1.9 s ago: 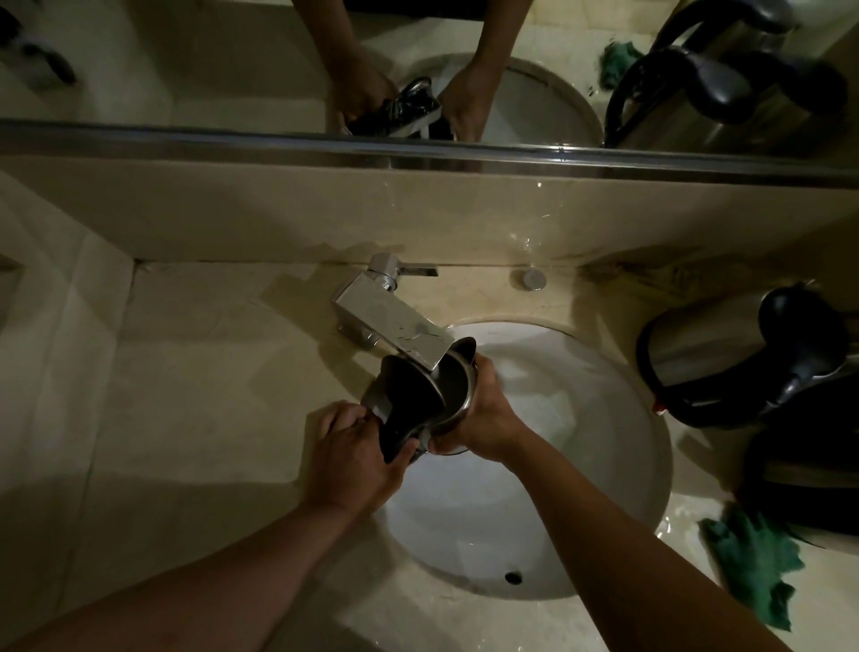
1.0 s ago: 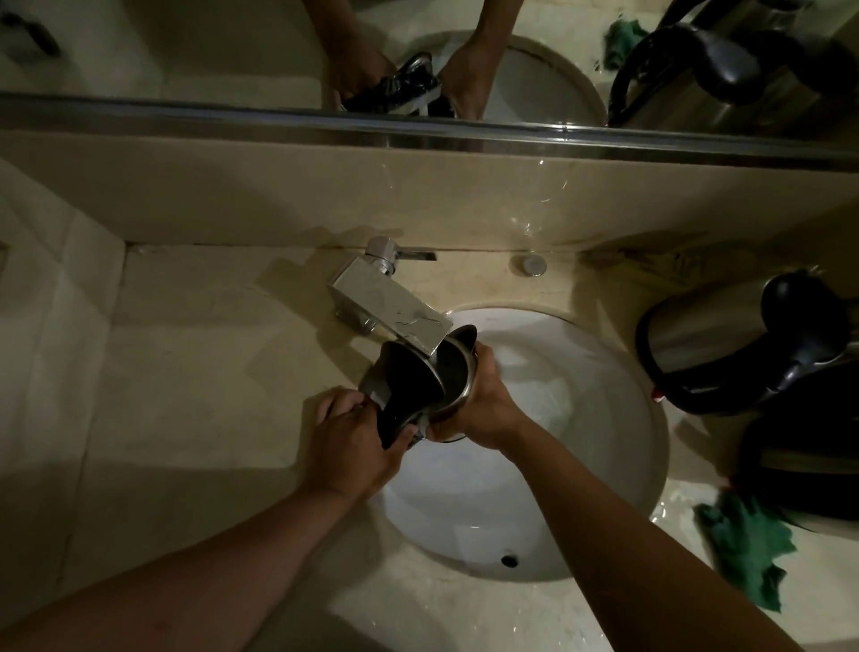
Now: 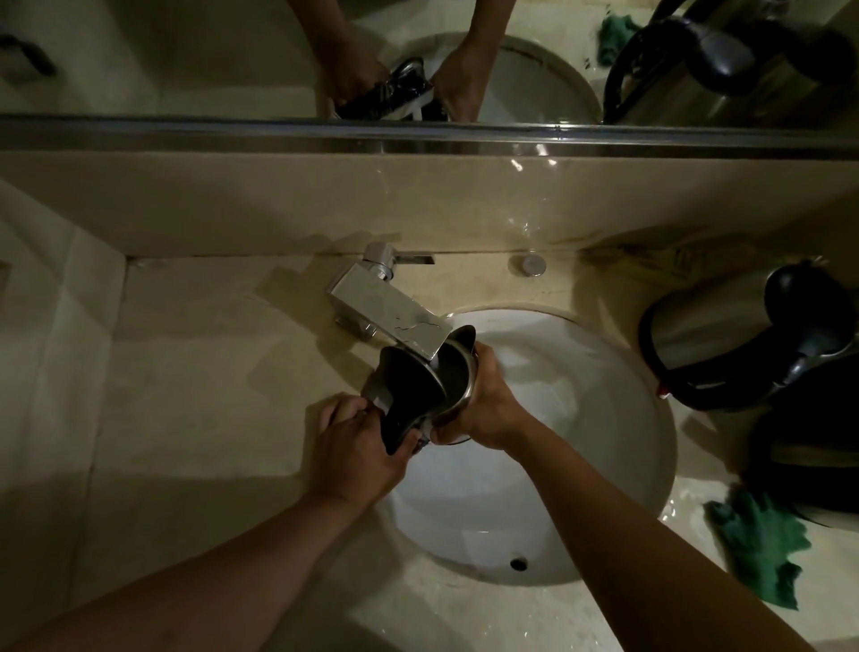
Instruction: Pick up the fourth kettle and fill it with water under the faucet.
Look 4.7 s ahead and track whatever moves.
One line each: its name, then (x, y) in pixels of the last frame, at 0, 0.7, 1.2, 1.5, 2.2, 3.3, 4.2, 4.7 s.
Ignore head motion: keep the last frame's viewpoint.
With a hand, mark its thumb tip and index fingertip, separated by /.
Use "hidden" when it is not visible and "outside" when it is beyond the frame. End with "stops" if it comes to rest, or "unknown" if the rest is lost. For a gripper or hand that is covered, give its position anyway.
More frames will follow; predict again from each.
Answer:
stainless steel kettle with black lid and handle: (427, 389) (427, 390) (426, 388) (427, 388) (434, 390) (431, 395) (446, 406) (469, 427)
left hand: (410, 435)/(378, 436) (412, 431)/(377, 437) (411, 433)/(375, 436) (411, 431)/(376, 437) (406, 439)/(373, 439) (408, 439)/(375, 447) (418, 444)/(387, 447) (460, 463)/(437, 463)
right hand: (430, 436)/(462, 344) (429, 436)/(470, 327) (433, 437)/(461, 334) (437, 438)/(461, 338) (468, 399)/(490, 304) (393, 313)/(413, 241) (449, 463)/(459, 393) (633, 500)/(645, 453)

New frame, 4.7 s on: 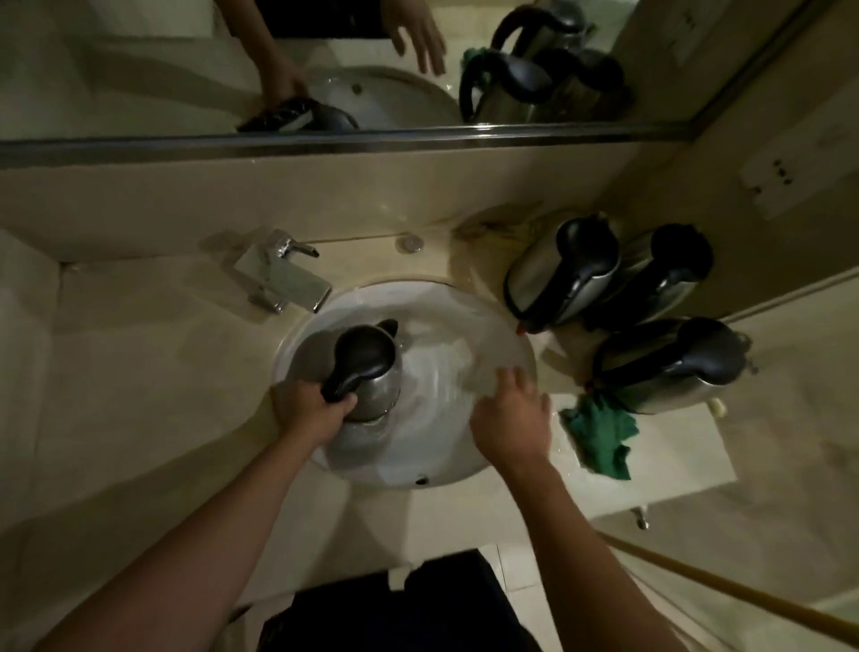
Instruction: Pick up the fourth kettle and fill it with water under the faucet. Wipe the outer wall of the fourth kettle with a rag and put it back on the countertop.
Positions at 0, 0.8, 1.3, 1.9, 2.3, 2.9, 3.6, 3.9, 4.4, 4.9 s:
stainless steel kettle with black lid and handle: (365, 372) (450, 404) (478, 418) (493, 432) (482, 444) (484, 440) (457, 439) (457, 426) (458, 423) (442, 404)
green rag: (601, 433) (577, 405) (571, 314) (571, 337) (657, 381) (553, 318) (496, 344) (534, 332) (531, 299) (521, 335)
left hand: (359, 400)/(342, 405) (435, 424)/(424, 420) (470, 452)/(454, 422) (475, 460)/(463, 446) (464, 480)/(448, 465) (492, 495)/(438, 444) (501, 464)/(450, 434) (483, 465)/(417, 440) (497, 483)/(416, 457) (495, 497)/(382, 433)
right hand: (486, 404)/(499, 372) (568, 404)/(567, 384) (553, 336)/(519, 288) (566, 314)/(563, 312) (612, 307)/(619, 299) (551, 311)/(506, 283) (504, 331)/(447, 245) (521, 342)/(501, 258) (516, 324)/(492, 229) (506, 358)/(482, 262)

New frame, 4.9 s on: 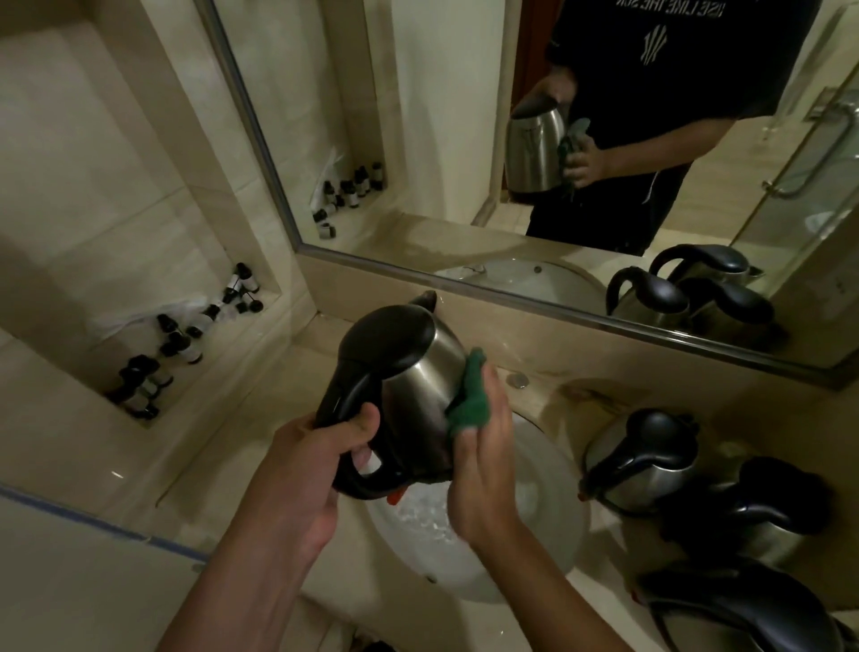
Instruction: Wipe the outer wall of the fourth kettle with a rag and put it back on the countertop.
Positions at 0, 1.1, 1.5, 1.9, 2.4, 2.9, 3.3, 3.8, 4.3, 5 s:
stainless steel kettle with black lid and handle: (403, 397) (449, 414) (431, 367) (422, 363) (440, 396) (446, 396) (489, 438) (503, 455) (573, 546) (605, 554)
green rag: (470, 398) hidden hidden (483, 457) (513, 359) (485, 505) (551, 336) (574, 391) (644, 558) outside
left hand: (381, 408)/(382, 417) (382, 400)/(396, 390) (353, 378)/(362, 364) (371, 376)/(366, 382) (381, 400)/(383, 399) (405, 412)/(409, 400) (467, 449)/(458, 440) (485, 461)/(473, 451) (556, 554)/(538, 492) (573, 578)/(581, 518)
right hand: (465, 415)/(479, 361) (473, 337)/(480, 342) (481, 382)/(427, 396) (518, 419)/(479, 394) (508, 387)/(495, 393) (530, 467)/(489, 449) (566, 338)/(527, 329) (580, 410)/(569, 371) (609, 593)/(648, 534) outside/(698, 614)

